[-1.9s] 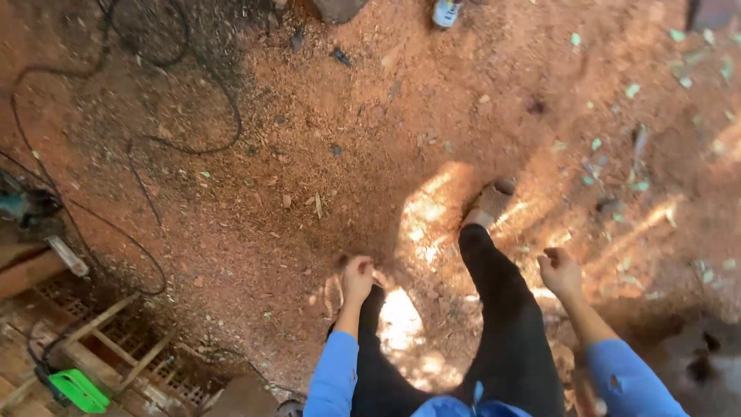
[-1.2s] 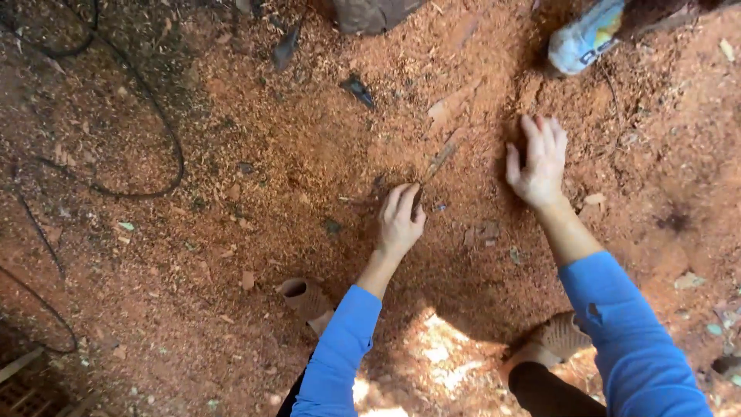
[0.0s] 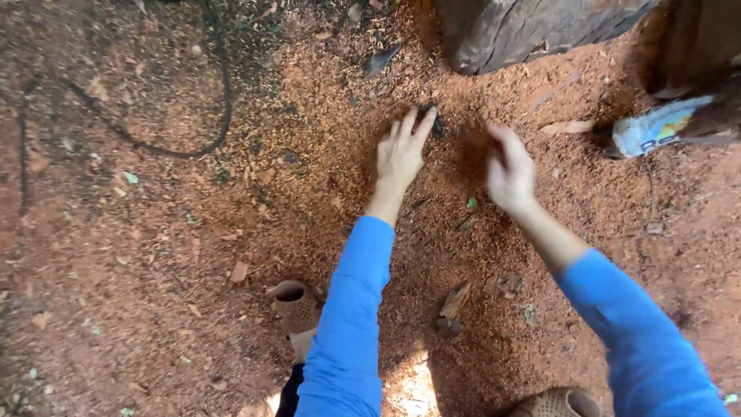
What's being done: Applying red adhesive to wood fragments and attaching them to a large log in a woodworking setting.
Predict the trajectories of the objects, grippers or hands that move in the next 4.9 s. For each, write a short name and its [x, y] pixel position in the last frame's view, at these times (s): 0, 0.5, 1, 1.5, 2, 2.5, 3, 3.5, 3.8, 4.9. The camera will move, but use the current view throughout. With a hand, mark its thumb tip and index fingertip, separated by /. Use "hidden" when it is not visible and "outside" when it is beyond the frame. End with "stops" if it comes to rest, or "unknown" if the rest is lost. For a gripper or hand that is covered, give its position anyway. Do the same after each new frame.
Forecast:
handful of reddish sawdust: hidden hidden hidden [421, 204] [545, 403] outside outside outside outside outside
small black bark chip: [434, 120] [386, 116] hidden hidden hidden hidden hidden hidden hidden hidden
left hand: [411, 146]/[430, 115] [381, 124]/[371, 111] [337, 206]/[330, 188] [401, 196]/[410, 181] [583, 366]/[584, 357] outside outside outside outside outside
right hand: [500, 154]/[490, 126] [464, 125]/[492, 85] [460, 147]/[466, 115] [431, 185]/[428, 184] [491, 330]/[491, 324] outside outside outside outside outside

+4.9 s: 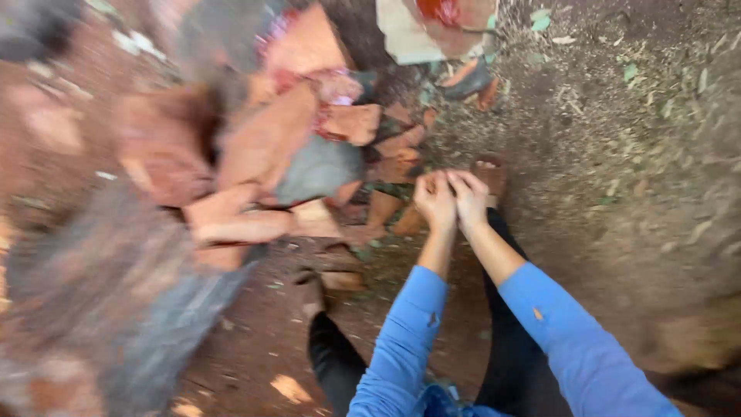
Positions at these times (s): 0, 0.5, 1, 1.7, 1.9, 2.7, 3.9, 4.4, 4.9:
handful of reddish sawdust: [433, 185] [457, 112] [450, 105] stops
wood wedge with gray bark: [465, 78] [465, 78] [465, 78] [465, 78] [465, 78] [465, 65] [491, 47] [533, 40] [533, 40]
small reddish wood fragment: [398, 114] [398, 114] [398, 114] [398, 114] [398, 114] [398, 114] [383, 104] [386, 116] [386, 116]
left hand: [433, 170]/[434, 170] [430, 120]/[432, 119] [397, 163]/[425, 136] [402, 151]/[421, 128] [388, 162]/[387, 151] [416, 121]/[416, 110] [399, 110]/[390, 106] [415, 123]/[414, 117] [405, 193]/[399, 192]
right hand: [446, 172]/[445, 170] [483, 100]/[475, 83] [477, 113]/[472, 112] [450, 148]/[446, 145] [402, 103]/[400, 91] [479, 67]/[482, 58] [500, 67]/[506, 37] [459, 105]/[457, 102] [448, 118]/[450, 106]

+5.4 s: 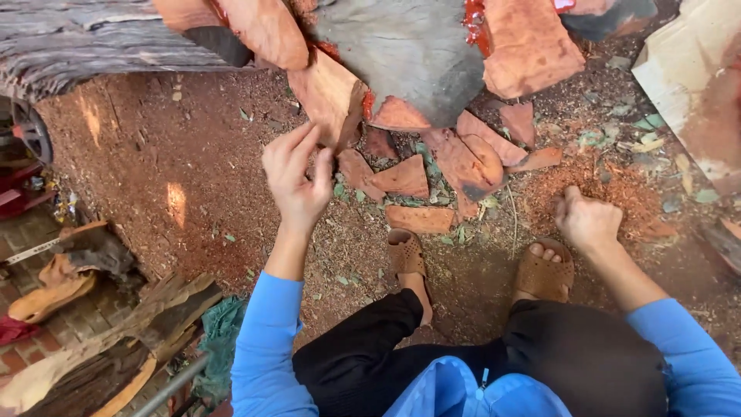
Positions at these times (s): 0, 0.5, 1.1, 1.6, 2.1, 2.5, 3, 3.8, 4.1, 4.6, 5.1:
left hand: [327, 148]/[319, 129] [332, 126]/[323, 107] [320, 134]/[318, 118] [329, 121]/[323, 96] [327, 106]/[319, 84] [324, 105]/[320, 84] [325, 127]/[332, 106] [331, 129]/[337, 104] [323, 127]/[334, 104] [324, 125]/[335, 105] [343, 124]/[350, 104]
right hand: [563, 199]/[573, 205] [570, 201]/[576, 205] [568, 203]/[570, 210] [561, 208]/[564, 208] [581, 220]/[582, 226] [584, 169]/[590, 159] [350, 71]/[352, 65] [370, 68]/[370, 67] [328, 49]/[335, 55] [327, 54]/[335, 71] [380, 80]/[349, 54]

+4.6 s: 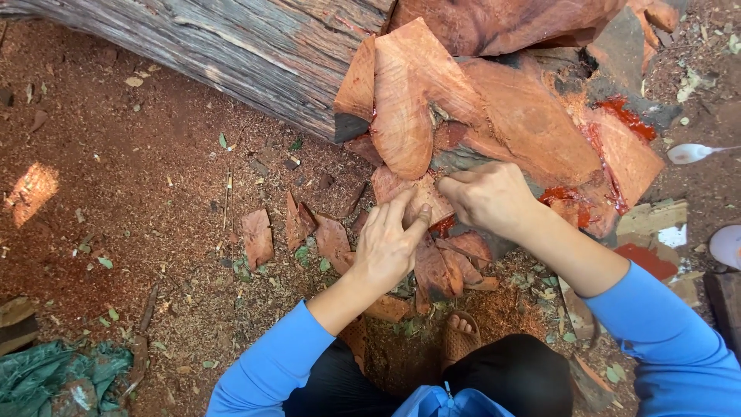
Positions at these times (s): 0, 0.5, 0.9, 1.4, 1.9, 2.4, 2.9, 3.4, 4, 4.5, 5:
curved glue stick: [596, 312] [596, 312] [596, 312] [596, 312] [596, 312] [596, 312] [596, 312] [596, 312] [596, 312] [602, 311] [613, 317]
left hand: [414, 226]/[426, 213] [417, 226]/[427, 212] [418, 226]/[427, 212] [416, 227]/[427, 212] [418, 224]/[430, 208] [417, 216]/[437, 195] [421, 217]/[437, 197] [419, 219]/[429, 207] stops
right hand: [457, 183]/[450, 194] [498, 223]/[469, 190] [490, 221]/[465, 209] [473, 213]/[432, 190] [493, 217]/[469, 209] [483, 206]/[444, 189] [485, 209]/[440, 186] [442, 178]/[445, 183] [608, 334]/[614, 340] [604, 335]/[605, 333] [618, 345]/[617, 345]

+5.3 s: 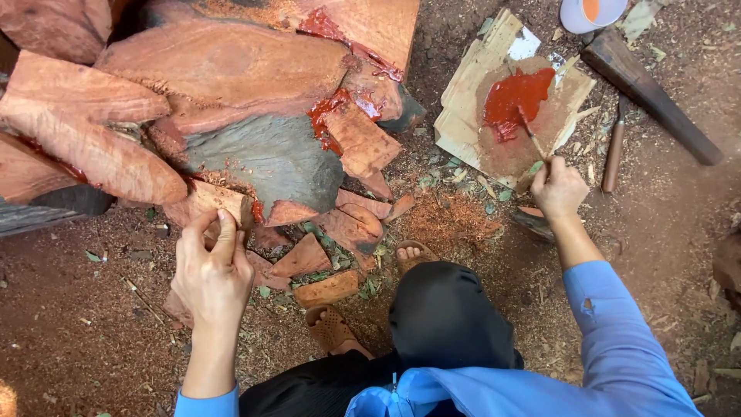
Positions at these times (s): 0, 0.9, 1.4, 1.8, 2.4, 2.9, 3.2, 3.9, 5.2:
curved glue stick: [534, 137] [508, 149] [512, 147] [514, 148] [517, 146] [516, 146] [516, 146] [511, 142] [367, 246]
left hand: [235, 229]/[230, 210] [233, 230]/[230, 211] [228, 233]/[228, 209] [235, 232]/[229, 210] [233, 231]/[229, 212] [231, 229]/[229, 209] [223, 241]/[224, 214] [234, 231]/[231, 213] [247, 231]/[241, 206]
right hand: [542, 165]/[545, 161] [509, 167]/[512, 158] [519, 165]/[519, 158] [525, 165]/[525, 156] [529, 165]/[532, 156] [492, 171]/[504, 161] [494, 159]/[501, 161] [521, 156]/[523, 160] [205, 185]/[211, 179]

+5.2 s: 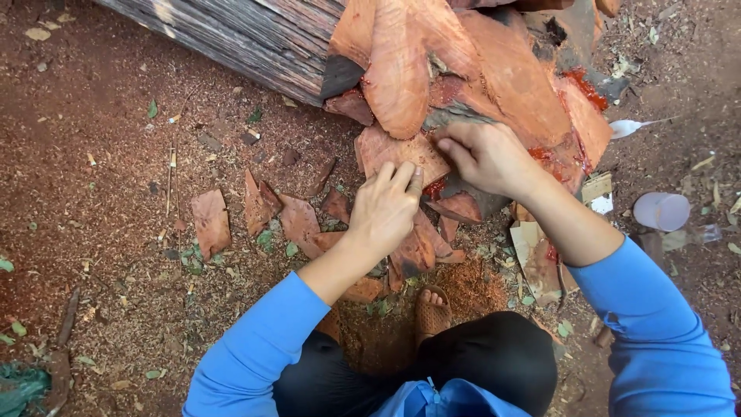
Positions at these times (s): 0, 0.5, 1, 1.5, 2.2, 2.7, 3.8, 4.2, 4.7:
left hand: [410, 198]/[418, 176] [407, 195]/[418, 175] [417, 187]/[425, 172] [402, 192]/[421, 171] [386, 184]/[378, 171] [410, 180]/[423, 164] [422, 178]/[432, 167] [417, 195]/[429, 171] [416, 191]/[424, 174]
right hand: [439, 145]/[439, 144] [489, 164]/[456, 147] [480, 160]/[455, 144] [609, 183]/[610, 181] [574, 272]/[598, 261] [589, 267]/[593, 270] [554, 222]/[569, 228] [539, 203]/[521, 175] [468, 168]/[444, 148]

